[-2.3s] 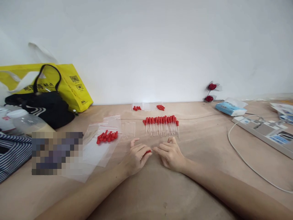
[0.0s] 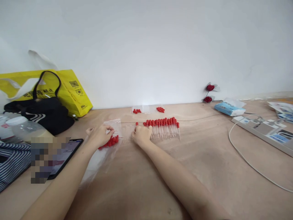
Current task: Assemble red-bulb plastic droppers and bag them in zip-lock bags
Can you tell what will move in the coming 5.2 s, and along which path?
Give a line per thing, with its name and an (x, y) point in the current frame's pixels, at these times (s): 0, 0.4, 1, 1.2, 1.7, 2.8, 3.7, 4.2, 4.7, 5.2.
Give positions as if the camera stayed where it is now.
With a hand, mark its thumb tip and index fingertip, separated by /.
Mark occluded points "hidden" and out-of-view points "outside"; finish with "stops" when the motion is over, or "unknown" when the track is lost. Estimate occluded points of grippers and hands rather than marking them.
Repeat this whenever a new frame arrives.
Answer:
red rubber bulb: hidden (115, 137) (131, 132) (150, 151) (150, 150) (150, 156) (146, 126) (142, 124) stops
clear dropper tube: hidden hidden (140, 123) (162, 134) (161, 148) (157, 155) (150, 131) (148, 132) (145, 133) (142, 133)
red rubber bulb: hidden hidden hidden hidden hidden hidden hidden hidden (118, 137) (122, 132)
left hand: (113, 130)/(113, 132) (121, 137)/(114, 137) (129, 133)/(126, 135) (147, 149)/(145, 150) (150, 150)/(152, 151) (152, 156)/(153, 158) (123, 129)/(123, 126) (114, 135)/(113, 137) (121, 138)/(116, 140) (120, 134)/(119, 138)
right hand: (135, 132)/(136, 133) (135, 132)/(137, 134) (144, 128)/(144, 129) (165, 138)/(160, 136) (169, 149)/(162, 145) (165, 153)/(159, 154) (152, 135)/(150, 134) (142, 130)/(143, 129) (134, 133)/(135, 132) (148, 130)/(149, 131)

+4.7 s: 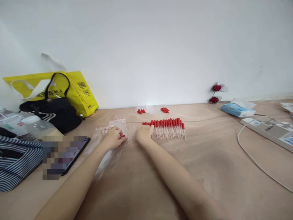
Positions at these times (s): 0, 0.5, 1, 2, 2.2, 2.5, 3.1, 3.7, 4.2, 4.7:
red rubber bulb: (123, 136) (128, 131) (155, 153) (153, 149) (155, 151) (156, 153) (152, 152) (154, 153) (153, 152) (151, 126)
clear dropper tube: hidden (151, 126) (166, 149) (160, 150) (161, 152) (161, 153) (161, 151) (162, 152) (161, 151) (155, 131)
left hand: (127, 137)/(122, 138) (126, 133)/(125, 137) (156, 156)/(158, 151) (154, 150)/(156, 149) (155, 152)/(158, 153) (156, 153)/(159, 156) (154, 154)/(156, 153) (157, 153)/(158, 155) (156, 152)/(157, 154) (130, 128)/(130, 128)
right hand: (139, 132)/(139, 131) (153, 129)/(154, 130) (176, 150)/(170, 149) (168, 155)/(162, 151) (171, 154)/(162, 152) (170, 153)/(160, 152) (166, 151)/(162, 150) (167, 152)/(163, 153) (165, 151)/(162, 152) (156, 133)/(154, 133)

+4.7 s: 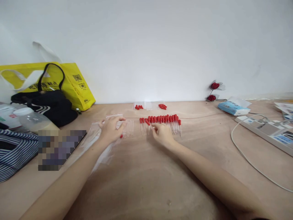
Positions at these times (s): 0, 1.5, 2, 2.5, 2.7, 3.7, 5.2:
red rubber bulb: hidden (125, 133) (151, 146) (151, 144) (151, 142) (154, 150) (146, 118)
clear dropper tube: hidden (136, 120) (164, 139) (162, 142) (160, 143) (160, 150) hidden
left hand: (126, 124)/(126, 123) (130, 138)/(128, 139) (151, 148)/(154, 146) (151, 145)/(153, 145) (151, 144)/(154, 142) (156, 151)/(156, 153) unknown
right hand: (152, 129)/(151, 129) (139, 124)/(141, 125) (173, 143)/(166, 140) (168, 145)/(163, 144) (166, 147)/(161, 145) (164, 150)/(161, 150) (145, 125)/(145, 124)

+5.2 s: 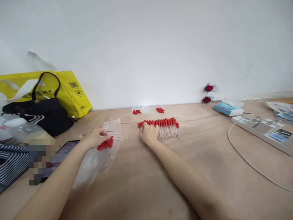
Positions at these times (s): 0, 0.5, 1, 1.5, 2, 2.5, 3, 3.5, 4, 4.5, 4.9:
red rubber bulb: hidden hidden (112, 137) (149, 149) (151, 149) (152, 152) (152, 155) (152, 153) (150, 155) (144, 144) (146, 123)
clear dropper tube: hidden hidden hidden (164, 143) (159, 148) (158, 152) (158, 154) (158, 153) (158, 153) (154, 149) (147, 129)
right hand: (143, 130)/(144, 128) (134, 131)/(136, 131) unknown

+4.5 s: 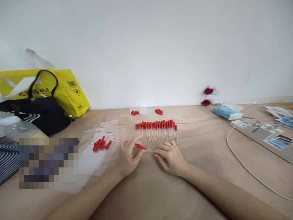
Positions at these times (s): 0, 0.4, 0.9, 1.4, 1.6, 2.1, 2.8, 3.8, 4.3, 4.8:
red rubber bulb: (141, 147) (144, 124) hidden hidden hidden hidden hidden hidden hidden hidden
clear dropper tube: (151, 152) (145, 131) hidden hidden hidden hidden hidden hidden hidden hidden
red rubber bulb: hidden hidden hidden (110, 142) (110, 140) (140, 150) (145, 152) (144, 161) (145, 159) (136, 143)
clear dropper tube: hidden hidden hidden hidden hidden (153, 139) (152, 152) (152, 158) (152, 158) (145, 148)
left hand: (142, 149)/(142, 140) (112, 134)/(111, 133) (106, 138)/(104, 140) (110, 143)/(107, 146) (108, 140)/(106, 144) (140, 151)/(142, 150) (145, 153)/(147, 154) (148, 160)/(148, 163) (147, 159)/(148, 163) (143, 145)/(140, 145)
right hand: (157, 154)/(154, 154) (146, 133)/(146, 132) (139, 132)/(140, 132) (124, 134)/(126, 133) (124, 134)/(125, 134) (155, 139)/(152, 139) (160, 156)/(155, 155) (157, 158)/(154, 160) (157, 158)/(154, 160) (148, 151)/(145, 153)

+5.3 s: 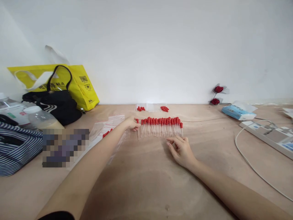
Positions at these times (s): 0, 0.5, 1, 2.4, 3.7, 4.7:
red rubber bulb: hidden hidden hidden (110, 131) (149, 145) (151, 152)
clear dropper tube: hidden hidden hidden (127, 127) (158, 146) (157, 152)
left hand: (143, 126)/(140, 121) (134, 122)/(133, 119) (115, 125)/(113, 124) (114, 131)/(109, 137) (151, 147)/(153, 146) (154, 153)/(154, 156)
right hand: (169, 144)/(166, 142) (154, 132)/(156, 135) (149, 126)/(150, 129) (129, 129)/(130, 132) (163, 150)/(159, 148) (161, 152)/(159, 154)

